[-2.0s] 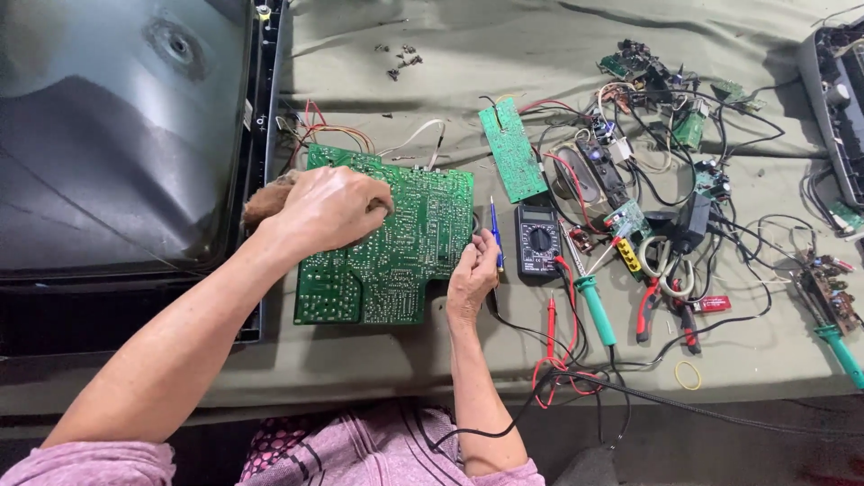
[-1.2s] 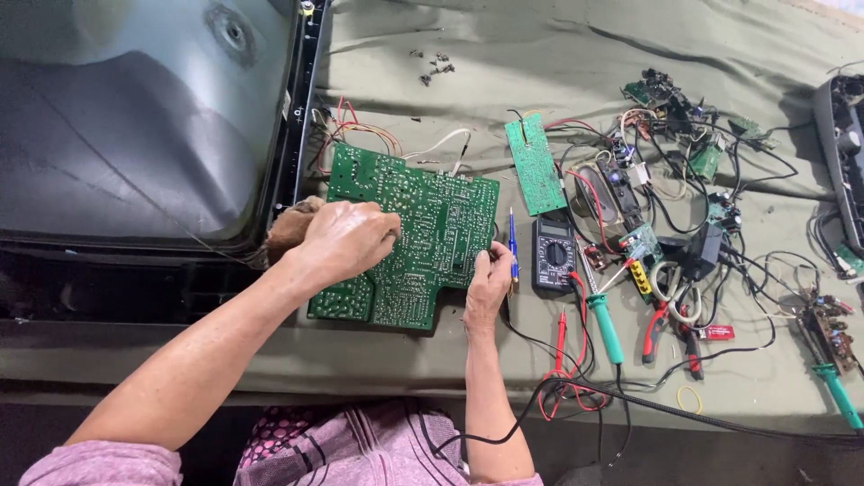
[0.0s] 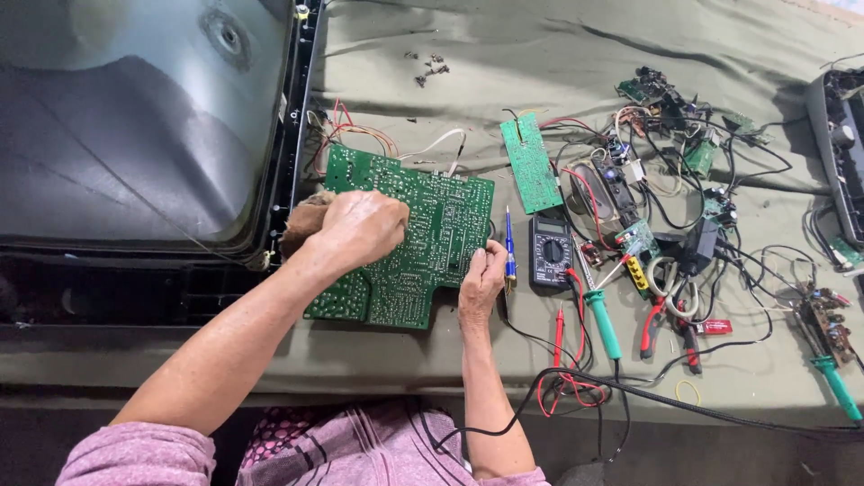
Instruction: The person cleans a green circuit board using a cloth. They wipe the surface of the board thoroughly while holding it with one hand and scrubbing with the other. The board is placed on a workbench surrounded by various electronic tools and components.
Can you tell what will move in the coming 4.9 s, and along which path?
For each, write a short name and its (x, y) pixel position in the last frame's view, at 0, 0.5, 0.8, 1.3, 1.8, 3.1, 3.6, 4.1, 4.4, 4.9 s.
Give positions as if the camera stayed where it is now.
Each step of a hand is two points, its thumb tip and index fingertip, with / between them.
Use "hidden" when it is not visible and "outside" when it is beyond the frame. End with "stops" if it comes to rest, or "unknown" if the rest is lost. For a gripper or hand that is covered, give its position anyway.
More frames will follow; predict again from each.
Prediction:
brown cloth: (308, 220) (301, 223) (320, 252) (315, 258) (339, 275) (308, 254) (307, 265) (315, 275) (316, 273) (310, 243)
left hand: (396, 224)/(391, 232) (391, 222)/(388, 231) (402, 263)/(402, 272) (397, 270)/(391, 274) (416, 287)/(413, 289) (399, 242)/(403, 242) (398, 263)/(401, 263) (403, 271)/(402, 277) (403, 267)/(403, 272) (401, 232)/(401, 237)

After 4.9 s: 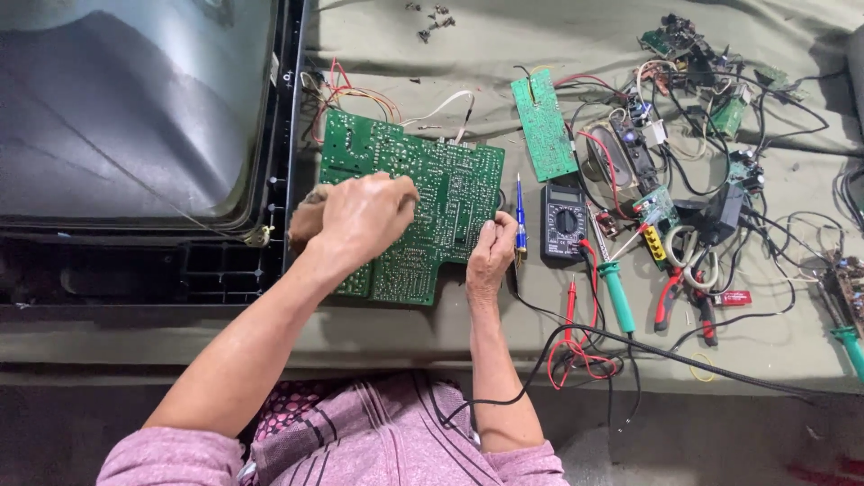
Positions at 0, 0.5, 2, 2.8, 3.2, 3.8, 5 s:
brown cloth: (311, 217) (322, 208) (336, 177) (360, 176) (363, 189) (369, 192) (359, 208)
left hand: (407, 204)/(407, 209) (409, 200)/(407, 207) (427, 176)/(424, 188) (435, 176)/(432, 188) (439, 188)/(435, 197) (444, 198)/(439, 205) (440, 208)/(437, 217)

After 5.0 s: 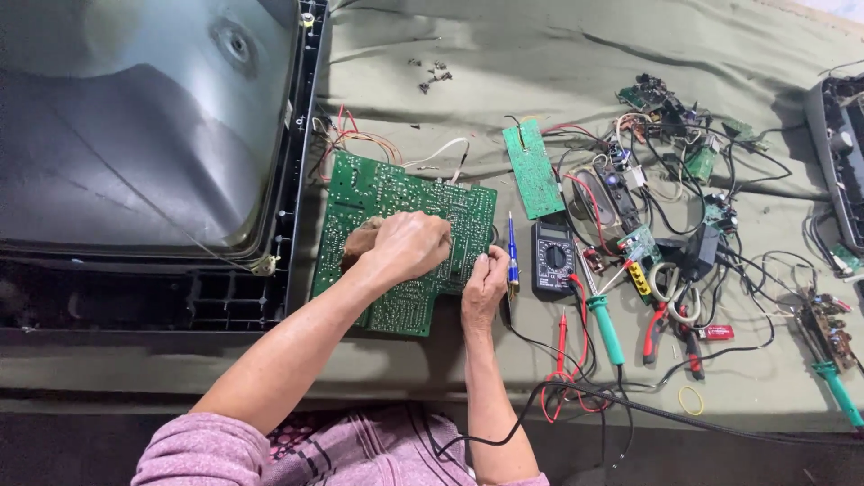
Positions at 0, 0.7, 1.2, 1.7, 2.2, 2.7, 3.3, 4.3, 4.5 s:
brown cloth: (363, 240) (272, 190) (269, 186) (218, 182) (244, 191) (242, 199) (232, 204) (258, 215) (252, 213)
left hand: (438, 241)/(435, 249) (361, 178)/(365, 184) (353, 173)/(353, 177) (319, 162)/(323, 170) (328, 172)/(327, 185) (331, 181)/(329, 195) (321, 191)/(318, 205) (347, 204)/(339, 216) (342, 200)/(333, 214)

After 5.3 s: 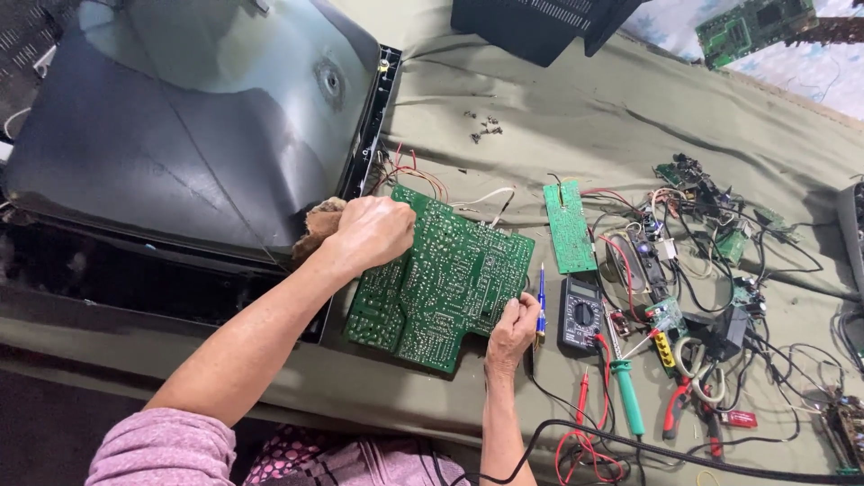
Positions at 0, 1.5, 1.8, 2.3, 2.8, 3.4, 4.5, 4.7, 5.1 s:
brown cloth: (321, 227) (301, 228) (306, 229) (297, 232) (326, 352) (313, 432) (568, 308) (590, 272) (584, 252)
left hand: (407, 229)/(395, 240) (388, 231)/(381, 240) (391, 232)/(385, 240) (379, 233)/(373, 243) (341, 335)/(354, 326) (315, 407)/(330, 398) (375, 352)/(381, 315) (356, 352)/(353, 318) (360, 341)/(351, 304)
right hand: (516, 303)/(517, 299) (516, 302)/(517, 298) (517, 301)/(517, 297) (515, 303)/(516, 298) (514, 304)/(516, 299) (517, 304)/(515, 296) (551, 299)/(595, 290) (576, 263)/(619, 255) (578, 246)/(621, 236)

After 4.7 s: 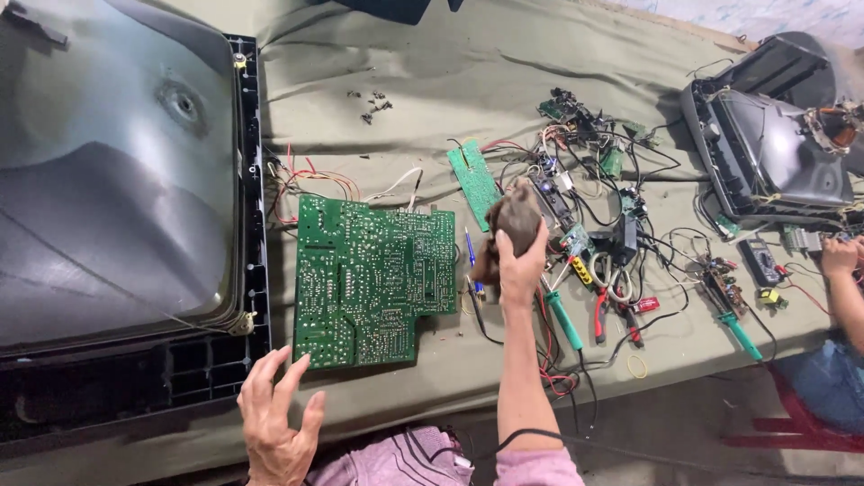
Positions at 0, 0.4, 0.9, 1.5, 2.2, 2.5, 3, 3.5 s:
brown cloth: (510, 232) (500, 216) (294, 391) (7, 417) (97, 397) stops
black multimeter probe: (475, 306) (475, 306) (475, 306) (475, 306) (481, 313) (479, 312) (479, 310) (502, 319)
left hand: (321, 392)/(306, 360) (321, 379)/(299, 347) (302, 423)/(234, 380) (43, 471)/(41, 424) (283, 436)/(268, 400) (364, 396)/(341, 357) (365, 367)/(328, 330) (361, 367)/(331, 333)
right hand: (498, 234)/(531, 214) (495, 218)/(529, 197) (315, 441)/(296, 372) (365, 402)/(350, 369) (478, 333)/(477, 336) (495, 308)/(498, 307) (485, 320)/(493, 317) (507, 324)/(506, 319)

